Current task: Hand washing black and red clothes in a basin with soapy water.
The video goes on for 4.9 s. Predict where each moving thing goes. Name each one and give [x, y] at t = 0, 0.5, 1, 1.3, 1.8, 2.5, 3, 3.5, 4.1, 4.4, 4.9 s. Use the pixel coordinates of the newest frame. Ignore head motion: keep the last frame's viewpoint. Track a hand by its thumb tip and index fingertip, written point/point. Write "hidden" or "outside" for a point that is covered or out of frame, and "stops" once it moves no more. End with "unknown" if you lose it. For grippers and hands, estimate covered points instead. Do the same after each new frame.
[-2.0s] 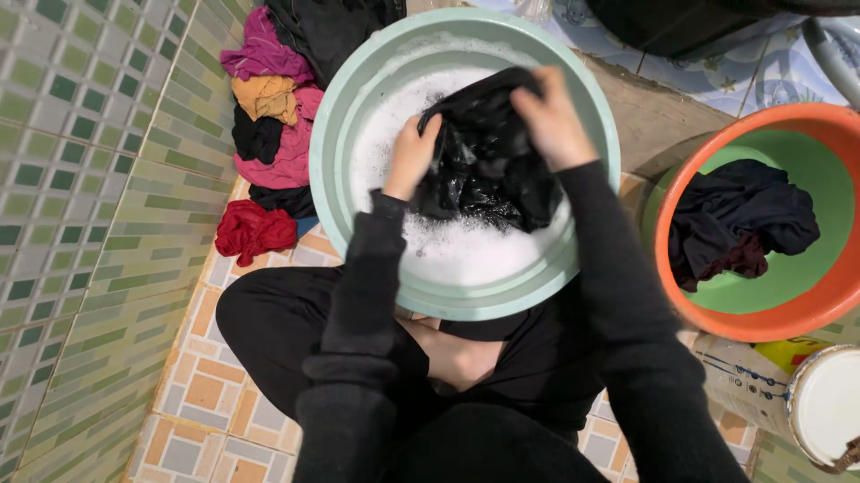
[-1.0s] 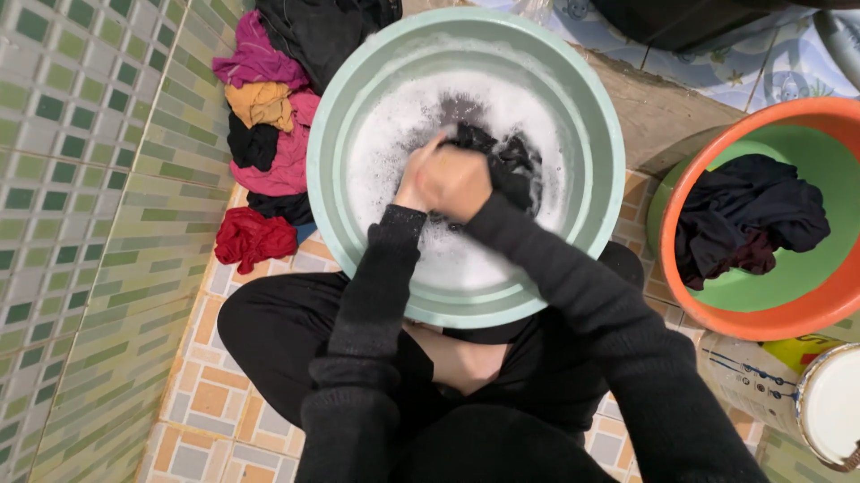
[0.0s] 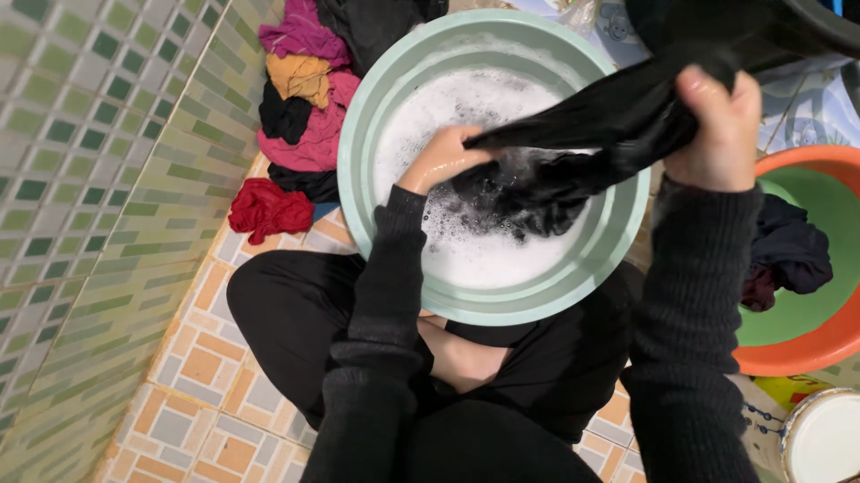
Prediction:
wet black garment: [585, 154] [482, 182] [526, 175] [498, 169] [526, 176] [508, 183] [526, 166] [505, 174] [467, 144] [451, 107] [519, 170]
left hand: [496, 155]/[493, 148] [451, 138]/[456, 131] [469, 129]/[479, 139] [480, 115]/[485, 134] [510, 155]/[505, 154] [457, 144]/[456, 134] [469, 129]/[483, 139] [461, 155]/[443, 126] [427, 94]/[436, 82] [343, 39]/[388, 51] [438, 91]/[454, 133]
right hand: [669, 92]/[665, 89] [468, 145]/[485, 102] [455, 138]/[462, 144] [505, 104]/[509, 115] [553, 147]/[551, 137] [476, 142]/[481, 130] [445, 147]/[457, 157] [503, 139]/[525, 108] [493, 170]/[493, 147] [550, 121]/[550, 114] [594, 174]/[609, 140]

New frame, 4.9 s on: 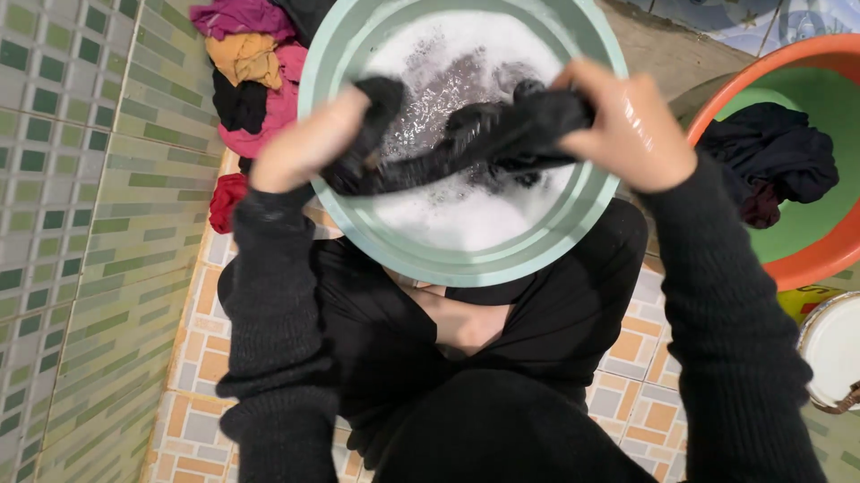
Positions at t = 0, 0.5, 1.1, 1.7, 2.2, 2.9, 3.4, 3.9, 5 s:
wet black garment: [470, 138] [486, 182] [508, 159] [437, 134] [458, 147] [430, 122] [474, 125] [470, 114] [467, 137]
left hand: [362, 64]/[395, 108] [450, 141]/[450, 104] [491, 116]/[484, 91] [366, 77]/[350, 55] [423, 149]/[397, 120] [368, 88]/[366, 45] [456, 112]/[452, 91] [441, 89]/[453, 100] [428, 91]/[416, 87]
right hand: [552, 128]/[562, 88] [500, 183]/[517, 162] [501, 133]/[517, 110] [517, 129]/[527, 125] [452, 126]/[453, 108] [456, 153]/[475, 123] [487, 77]/[484, 62] [435, 101]/[446, 112] [439, 113]/[448, 59]

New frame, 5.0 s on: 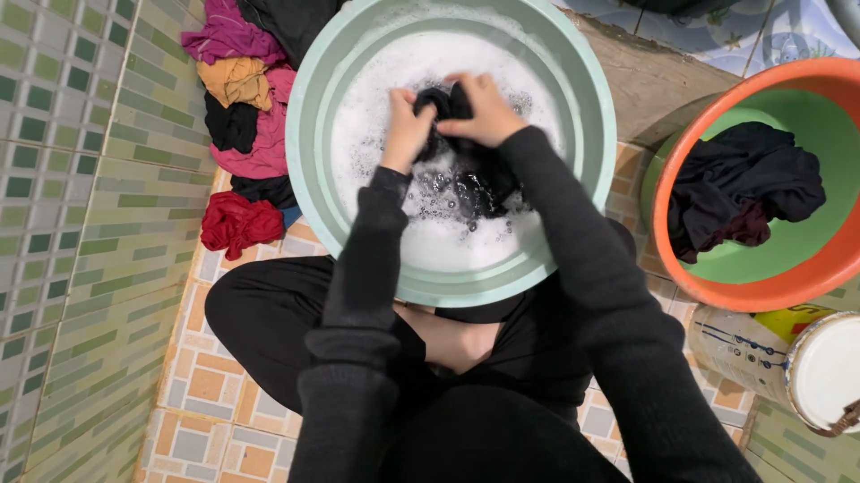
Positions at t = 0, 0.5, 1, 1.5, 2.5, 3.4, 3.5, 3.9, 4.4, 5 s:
wet black garment: [468, 150] [492, 153] [460, 146] [507, 124] [466, 149] [448, 142] [454, 147] [497, 98] [471, 139] [474, 133]
left hand: [429, 105]/[417, 101] [431, 97]/[444, 93] [445, 92]/[468, 98] [459, 136]/[461, 121] [421, 96]/[439, 107] [424, 125]/[440, 79] [431, 131]/[445, 79] [454, 114]/[461, 110] [412, 100]/[415, 105] [413, 99]/[430, 103]
right hand: [440, 127]/[448, 75] [430, 104]/[437, 105] [470, 84]/[462, 87] [541, 84]/[546, 94] [430, 82]/[431, 93] [441, 149]/[459, 126] [457, 133]/[456, 124] [562, 33]/[549, 16] [420, 103]/[424, 92] [402, 119]/[415, 128]

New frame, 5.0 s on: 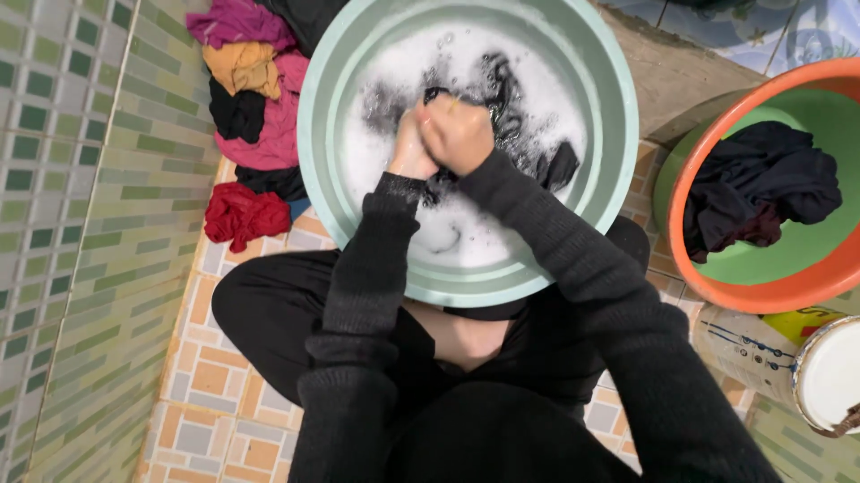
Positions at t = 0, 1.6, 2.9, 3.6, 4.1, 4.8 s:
wet black garment: [486, 134] [523, 111] [484, 158] [487, 211] [478, 163] [520, 150]
left hand: [422, 96]/[439, 100] [457, 157]/[449, 153] [482, 218]/[495, 190] [473, 150]/[468, 107] [455, 159]/[467, 134] [519, 226]/[509, 74]
right hand: [414, 120]/[427, 129] [617, 69]/[624, 56] [534, 147]/[462, 147] [497, 180]/[464, 215] [498, 188]/[503, 153] [467, 192]/[482, 142]

